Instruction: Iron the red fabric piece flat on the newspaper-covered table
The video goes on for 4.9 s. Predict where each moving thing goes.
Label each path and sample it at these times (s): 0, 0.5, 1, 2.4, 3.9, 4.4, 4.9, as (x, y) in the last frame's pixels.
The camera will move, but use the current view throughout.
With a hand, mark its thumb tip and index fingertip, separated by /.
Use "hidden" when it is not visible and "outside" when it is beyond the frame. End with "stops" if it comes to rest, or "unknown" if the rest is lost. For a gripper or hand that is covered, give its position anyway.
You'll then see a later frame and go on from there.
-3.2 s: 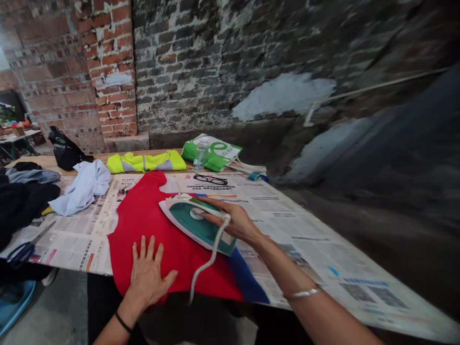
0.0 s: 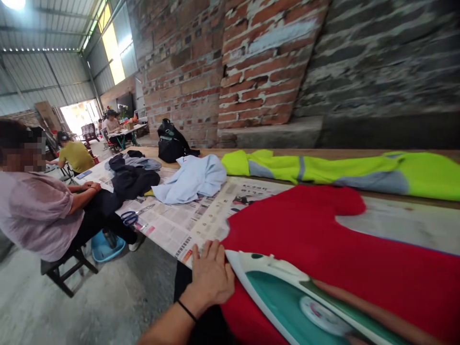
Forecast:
left hand: (236, 266)/(225, 247) (238, 274)/(228, 250) (225, 260)/(223, 242) (226, 253)/(223, 235) (228, 250)/(226, 238) unknown

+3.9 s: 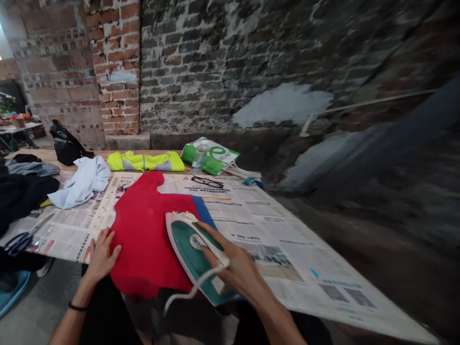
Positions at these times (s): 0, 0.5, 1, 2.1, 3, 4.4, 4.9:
teal and white iron: (200, 255) (210, 247) (206, 246) (213, 266) (206, 256) hidden hidden
right hand: (210, 248)/(201, 224) (210, 236)/(204, 218) (208, 236)/(200, 214) (218, 255)/(211, 229) (211, 248)/(205, 227) unknown

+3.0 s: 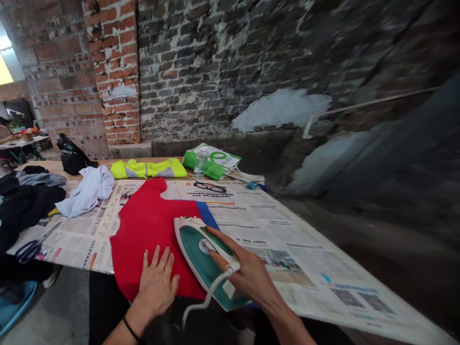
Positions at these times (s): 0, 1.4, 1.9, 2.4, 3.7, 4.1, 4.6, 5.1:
teal and white iron: (209, 260) hidden hidden (210, 242) (179, 217) (187, 262) (141, 214) (180, 264)
left hand: (179, 276)/(174, 255) (179, 283)/(177, 258) (180, 283)/(177, 258) (182, 280)/(175, 258) (173, 275)/(174, 254) (133, 249)/(131, 235) (127, 244)/(128, 232) (127, 241)/(125, 228)

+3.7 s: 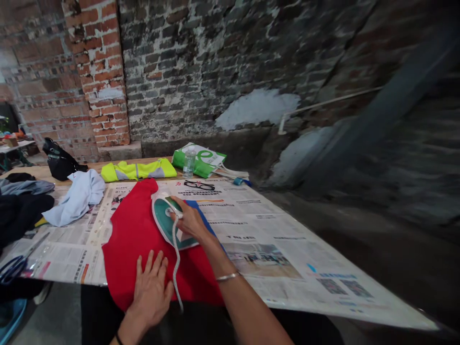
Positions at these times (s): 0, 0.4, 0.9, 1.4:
teal and white iron: (171, 219) (181, 267) (132, 220) (174, 271)
left hand: (168, 281)/(168, 259) (127, 257)/(124, 242) (120, 252)/(120, 239) (120, 249)/(118, 234)
right hand: (173, 213)/(170, 198) (187, 257)/(176, 235) (130, 221)/(130, 198) (177, 264)/(164, 232)

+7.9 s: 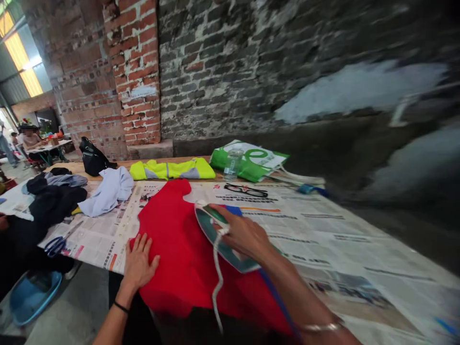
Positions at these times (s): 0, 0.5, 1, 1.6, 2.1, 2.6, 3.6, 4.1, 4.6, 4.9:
teal and white iron: hidden (253, 283) (216, 240) (200, 223) (225, 225) (240, 277) (228, 227) (198, 277) (170, 243) (231, 278)

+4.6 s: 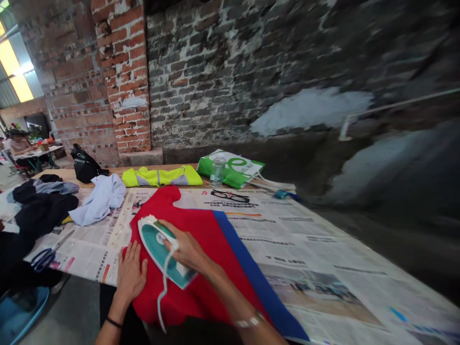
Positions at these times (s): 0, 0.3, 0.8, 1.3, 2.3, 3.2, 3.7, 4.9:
teal and white iron: (165, 251) (224, 285) (197, 222) (202, 230) (158, 232) (228, 284) (185, 274) (231, 280)
left hand: (143, 261)/(142, 245) (143, 262)/(142, 247) (150, 228)/(148, 219) (145, 223)/(142, 214) (147, 262)/(142, 245) (136, 250)/(132, 235) (128, 244)/(124, 230) (191, 285)/(185, 262)
right hand: (167, 241)/(159, 221) (233, 274)/(217, 248) (198, 220)/(192, 205) (203, 223)/(200, 206) (158, 226)/(156, 209) (231, 275)/(212, 250) (194, 271)/(174, 246) (234, 266)/(224, 241)

